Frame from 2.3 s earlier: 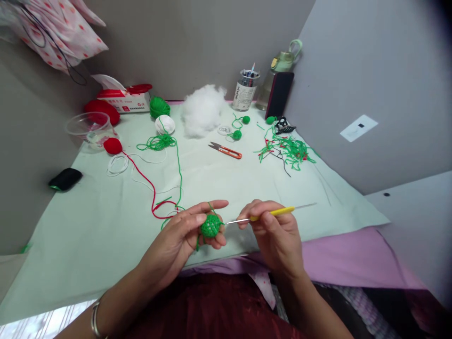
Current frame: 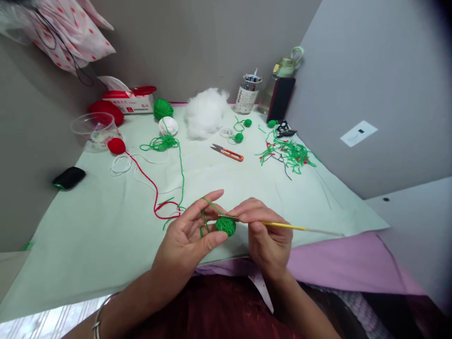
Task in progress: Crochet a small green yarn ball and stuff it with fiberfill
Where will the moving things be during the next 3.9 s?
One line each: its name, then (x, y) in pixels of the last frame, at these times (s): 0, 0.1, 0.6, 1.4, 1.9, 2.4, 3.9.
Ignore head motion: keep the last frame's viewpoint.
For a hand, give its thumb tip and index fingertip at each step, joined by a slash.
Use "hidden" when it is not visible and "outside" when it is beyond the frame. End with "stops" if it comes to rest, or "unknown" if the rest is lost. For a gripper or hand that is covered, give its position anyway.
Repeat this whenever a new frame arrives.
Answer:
small green crochet ball in progress: (225, 226) (225, 226) (221, 227) (222, 229) (219, 223) (221, 225) (217, 218)
yellow-handled crochet hook: (277, 225) (276, 216) (292, 237) (281, 225) (273, 261) (267, 274) (254, 256)
left hand: (229, 229)/(223, 192) (228, 229)/(223, 193) (225, 232)/(227, 201) (228, 231)/(224, 201) (224, 224)/(214, 190) (228, 232)/(222, 196) (231, 222)/(216, 182)
right hand: (250, 221)/(239, 221) (255, 217)/(243, 220) (252, 229)/(236, 229) (242, 228)/(228, 228) (239, 236)/(224, 227) (235, 241)/(223, 234) (229, 221)/(218, 213)

